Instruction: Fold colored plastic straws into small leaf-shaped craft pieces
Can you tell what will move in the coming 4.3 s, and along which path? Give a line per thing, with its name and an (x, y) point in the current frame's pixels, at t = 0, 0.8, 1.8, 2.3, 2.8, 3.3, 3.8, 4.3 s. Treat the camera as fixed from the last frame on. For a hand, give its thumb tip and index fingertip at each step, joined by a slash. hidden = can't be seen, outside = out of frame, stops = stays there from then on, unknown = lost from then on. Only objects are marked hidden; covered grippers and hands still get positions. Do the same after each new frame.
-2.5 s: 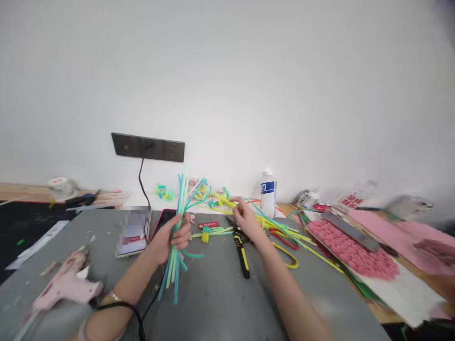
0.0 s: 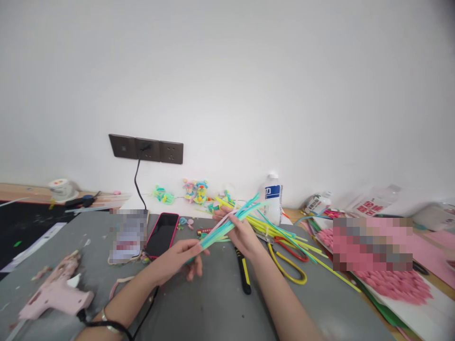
bundle of teal and green straws: (220, 230) (206, 252) (231, 251) (204, 245) (180, 229) (171, 224) (167, 221) (166, 220)
pale pink straws: (218, 226) (202, 236) (195, 234) (198, 233) hidden hidden hidden hidden
few light green and yellow straws: (189, 243) (189, 243) (189, 243) (189, 243) (189, 243) (209, 235) (210, 201) (232, 173)
left hand: (206, 243)/(207, 255) (207, 246)/(210, 267) (200, 235)/(208, 245) (209, 251)/(207, 262) (190, 223)/(187, 234) (180, 217)/(179, 227) (174, 215)/(176, 224) (174, 214)/(175, 224)
right hand: (230, 213)/(224, 209) (202, 242)/(196, 239) (218, 224)/(222, 233) (199, 237)/(205, 242) (216, 240)/(214, 236) (215, 232)/(214, 235) (219, 207)/(219, 211) (229, 176)/(232, 180)

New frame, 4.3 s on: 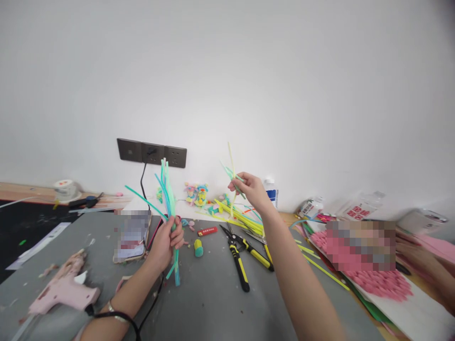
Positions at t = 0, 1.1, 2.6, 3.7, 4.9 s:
bundle of teal and green straws: (171, 220) (172, 220) (171, 219) (170, 218) (204, 248)
few light green and yellow straws: (234, 177) (197, 216) (197, 216) (197, 216) hidden
left hand: (179, 215)/(179, 224) (179, 215)/(179, 225) (177, 215)/(178, 224) (178, 214)/(178, 224) (211, 250)/(210, 264)
right hand: (231, 180)/(233, 184) (206, 229)/(204, 229) (208, 226)/(203, 224) (212, 227)/(210, 225) (202, 242)/(201, 237)

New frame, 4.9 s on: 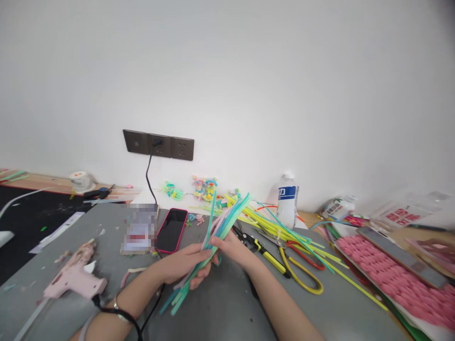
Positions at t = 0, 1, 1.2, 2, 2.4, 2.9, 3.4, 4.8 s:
bundle of teal and green straws: (210, 247) (186, 225) (187, 225) (185, 223) (186, 221) (186, 221) (185, 222) (201, 230)
pale pink straws: (220, 225) hidden hidden hidden hidden hidden hidden (197, 214)
few light green and yellow straws: hidden (218, 212) (216, 208) (256, 170) (325, 132) (261, 192) hidden hidden
left hand: (217, 251)/(216, 265) (192, 216)/(195, 224) (191, 216)/(195, 224) (190, 215)/(194, 223) (189, 215)/(194, 222) (189, 215)/(192, 222) (190, 214)/(193, 222) (205, 230)/(207, 236)
right hand: (207, 241)/(207, 235) (228, 213)/(226, 210) (220, 215)/(218, 211) (254, 170)/(255, 175) (317, 137)/(320, 141) (263, 197)/(264, 201) (245, 214)/(247, 208) (215, 227)/(211, 225)

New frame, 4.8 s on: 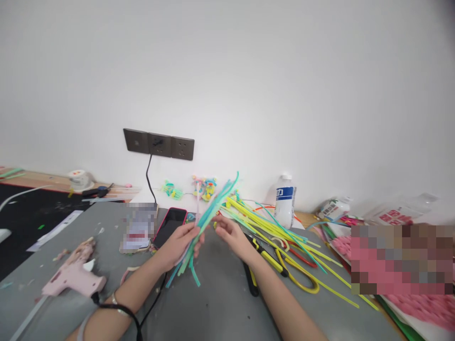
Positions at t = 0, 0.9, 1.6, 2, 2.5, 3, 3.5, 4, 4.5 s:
bundle of teal and green straws: (200, 228) (222, 243) (223, 246) (232, 240) (248, 188) (217, 212) stops
pale pink straws: (197, 213) (209, 235) (201, 249) (199, 233) (166, 226) (194, 217) (213, 235) (217, 229) (221, 230)
left hand: (205, 228)/(206, 234) (213, 242)/(210, 254) (208, 231)/(210, 244) (205, 227)/(204, 240) (166, 205)/(169, 216) (196, 223)/(195, 234) (212, 239)/(213, 255) (211, 238)/(213, 254) (212, 241)/(200, 255)
right hand: (214, 226)/(210, 224) (214, 229)/(207, 226) (209, 229)/(210, 235) (224, 215)/(219, 218) (235, 187)/(234, 189) (203, 224)/(199, 216) (220, 213)/(215, 223) (228, 210)/(220, 219) (237, 205)/(233, 219)

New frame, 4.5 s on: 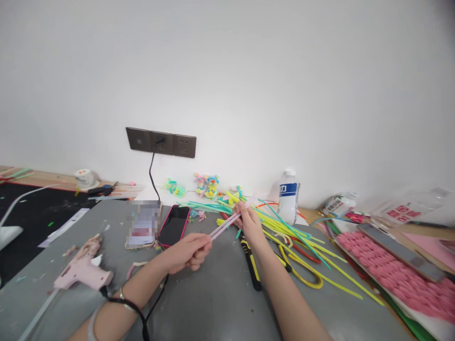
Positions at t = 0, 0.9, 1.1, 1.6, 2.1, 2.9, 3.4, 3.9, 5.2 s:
pale pink straws: (224, 226) (238, 222) (237, 224) (238, 228) (236, 226) (223, 222) (213, 244) (211, 232) (214, 233)
left hand: (215, 237)/(203, 251) (216, 238)/(209, 254) (217, 242)/(210, 259) (219, 249)/(209, 263) (218, 245)/(201, 258) (213, 234)/(203, 249) (218, 241)/(219, 250) (214, 233)/(208, 247) (215, 237)/(206, 250)
right hand: (239, 201)/(236, 216) (256, 197)/(255, 199) (255, 198)/(256, 200) (254, 199)/(256, 201) (253, 199)/(255, 201) (244, 203)/(236, 208) (219, 223)/(215, 233) (221, 213)/(214, 225) (255, 268)/(260, 245)

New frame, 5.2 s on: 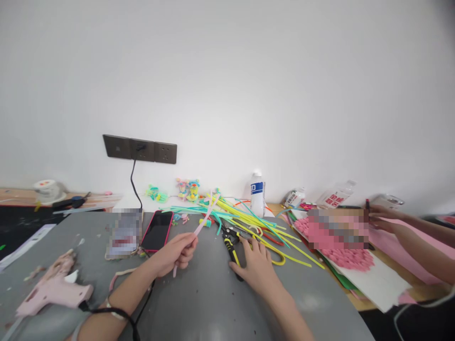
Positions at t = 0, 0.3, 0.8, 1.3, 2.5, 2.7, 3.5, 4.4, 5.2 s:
pale pink straws: (198, 230) (202, 243) (204, 241) (204, 223) (195, 229) (195, 228) (195, 230) (200, 240) (200, 232)
left hand: (199, 233)/(192, 248) (203, 244)/(193, 258) (201, 241)/(197, 254) (199, 233)/(195, 247) (199, 231)/(196, 246) (200, 232)/(197, 249) (200, 237)/(193, 252) (203, 239)/(192, 256) (200, 236)/(190, 251)
right hand: (235, 258)/(238, 238) (219, 247)/(207, 240) (212, 241)/(218, 255) (209, 222)/(206, 232) (198, 217)/(199, 222) (198, 214)/(201, 219) (200, 215)/(195, 220) (209, 216)/(206, 236) (230, 260)/(237, 240)

